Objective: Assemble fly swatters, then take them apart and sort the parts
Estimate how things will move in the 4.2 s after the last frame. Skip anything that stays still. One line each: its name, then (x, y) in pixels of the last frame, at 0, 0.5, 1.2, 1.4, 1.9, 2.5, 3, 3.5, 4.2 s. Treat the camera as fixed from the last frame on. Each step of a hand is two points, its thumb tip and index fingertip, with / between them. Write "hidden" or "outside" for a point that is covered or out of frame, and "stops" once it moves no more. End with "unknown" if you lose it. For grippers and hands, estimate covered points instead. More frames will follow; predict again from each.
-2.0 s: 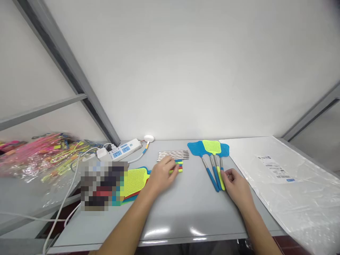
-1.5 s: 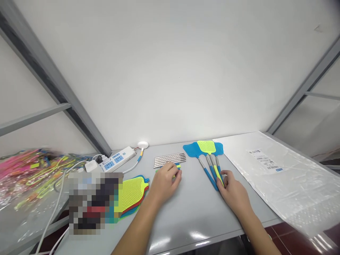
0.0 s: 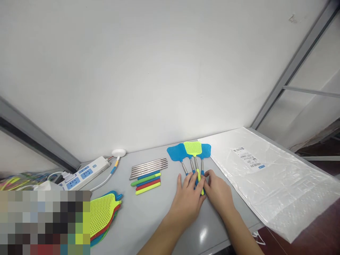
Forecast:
yellow handle grip: (148, 188) (148, 188) (148, 188) (148, 188) (144, 194) (142, 210) (142, 214) outside (131, 212)
telescopic metal rod: hidden hidden hidden hidden (144, 168) (148, 168) (156, 181) (172, 240) (158, 205)
left hand: (204, 195)/(206, 178) (199, 197)/(204, 180) (198, 196)/(202, 184) (190, 188)/(194, 181) (144, 202)/(148, 192) (147, 212)/(148, 205) (146, 213)/(151, 208) (154, 244)/(153, 252) (114, 171)/(132, 167)
right hand: (204, 176)/(206, 178) (202, 176)/(205, 179) (203, 175)/(205, 178) (204, 175)/(206, 178) (161, 166)/(162, 168) (145, 168)/(145, 162) (167, 184)/(169, 182) (184, 234)/(190, 226) (167, 203)/(160, 197)

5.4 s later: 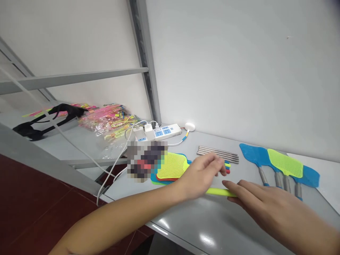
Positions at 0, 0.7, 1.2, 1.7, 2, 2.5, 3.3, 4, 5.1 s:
yellow swatter head: (173, 166) (169, 167) (171, 173) (236, 170) (301, 168) (291, 164) (279, 171) (282, 170) (276, 169)
yellow handle grip: (219, 192) (132, 211) outside (241, 202) (238, 195) (229, 201) (232, 209) (231, 202) (224, 205)
telescopic metal rod: hidden (162, 183) (177, 252) (256, 188) (251, 181) (254, 179) (259, 189) (256, 185) (254, 182)
left hand: (221, 160)/(224, 176) (146, 201)/(146, 211) outside (258, 203)/(250, 209) (249, 194)/(247, 198) (245, 187)/(249, 201) (252, 196)/(256, 210) (247, 190)/(251, 205) (249, 189)/(251, 203)
right hand: (244, 199)/(222, 186) (178, 193)/(176, 164) (176, 185)/(167, 176) unknown

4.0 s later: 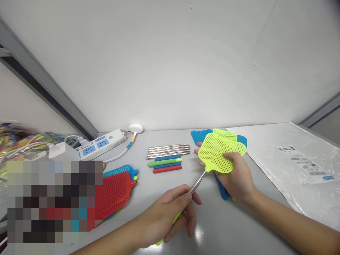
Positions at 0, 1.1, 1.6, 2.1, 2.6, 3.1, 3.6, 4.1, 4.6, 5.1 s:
yellow swatter head: (220, 152) (213, 155) (215, 156) (217, 156) (220, 159) (213, 162) (214, 166) (228, 168) (259, 130) (256, 133)
yellow handle grip: (173, 221) (162, 233) (165, 229) (161, 238) (157, 244) (153, 250) outside (147, 253) (151, 232) (154, 238)
telescopic metal rod: (197, 183) (194, 182) (193, 186) (192, 185) (192, 185) (187, 187) (188, 193) (192, 197) (207, 173) (207, 175)
left hand: (191, 192)/(198, 205) (190, 192)/(197, 205) (187, 192)/(195, 208) (189, 193)/(194, 206) (191, 196)/(189, 209) (182, 199)/(176, 209) (191, 202)/(192, 213) (190, 205)/(181, 222) (184, 199)/(178, 217) (189, 200)/(182, 221)
right hand: (220, 152)/(213, 137) (205, 157)/(199, 156) (206, 160)/(196, 158) (206, 161)/(194, 159) (204, 162)/(216, 187) (197, 167)/(212, 192) (195, 185)/(203, 197) (197, 179)/(209, 195) (226, 141)/(240, 154) (202, 169)/(216, 192)

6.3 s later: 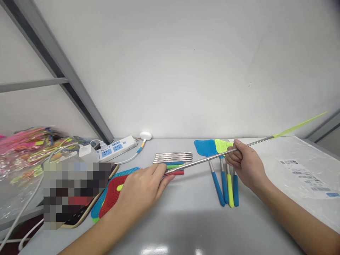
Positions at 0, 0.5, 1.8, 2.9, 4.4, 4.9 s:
yellow swatter head: (299, 125) outside hidden hidden hidden hidden
yellow handle grip: (122, 187) (56, 234) hidden hidden outside outside
telescopic metal rod: (212, 157) (209, 183) outside outside outside outside
left hand: (170, 176)/(164, 177) outside outside outside outside outside
right hand: (235, 140)/(245, 159) (256, 157)/(270, 190) outside outside outside outside

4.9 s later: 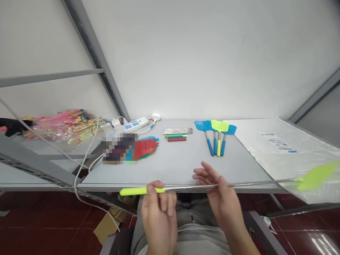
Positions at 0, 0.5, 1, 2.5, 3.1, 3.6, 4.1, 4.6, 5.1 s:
yellow swatter head: (319, 176) (308, 177) (320, 160) (245, 119) (214, 113) (215, 118) (211, 120) (214, 120) (209, 122)
yellow handle grip: (141, 191) (122, 177) (128, 169) (209, 162) (205, 133) (207, 135) (209, 147) (212, 146) (212, 146)
telescopic metal rod: (226, 185) (206, 179) (211, 167) (217, 149) (206, 126) (208, 129) (207, 131) (209, 132) (209, 134)
left hand: (149, 184)/(161, 186) (123, 172)/(131, 175) (105, 155)/(105, 171) (215, 165)/(210, 176) (210, 131)/(206, 140) (211, 137)/(206, 138) (213, 139)/(209, 140) (216, 140)/(214, 139) (219, 155)/(220, 145)
right hand: (220, 172)/(205, 163) (294, 170)/(267, 156) (299, 155)/(291, 140) (224, 131)/(211, 131) (238, 148)/(237, 145) (230, 153)/(229, 149) (229, 153)/(228, 149) (229, 153)/(228, 149) (222, 156)/(223, 147)

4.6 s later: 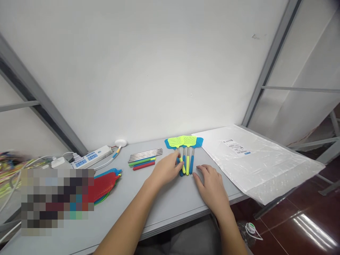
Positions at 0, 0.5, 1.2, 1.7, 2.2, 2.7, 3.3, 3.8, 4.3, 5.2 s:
green handle grip: (139, 162) (139, 162) (139, 162) (139, 162) (139, 162) (139, 162) (139, 162) (142, 165) (143, 154) (157, 168)
telescopic metal rod: hidden hidden hidden hidden hidden hidden hidden (149, 155) (144, 155) (183, 165)
left hand: (182, 162)/(181, 160) (187, 177)/(188, 165) (186, 177)/(188, 171) (187, 180)/(187, 170) (185, 177)/(187, 169) (180, 178)/(182, 169) (134, 165)/(137, 161) (136, 165)/(137, 167) (136, 159)/(140, 158) (156, 169)/(149, 177)
right hand: (196, 173)/(196, 168) (191, 178)/(192, 166) stops

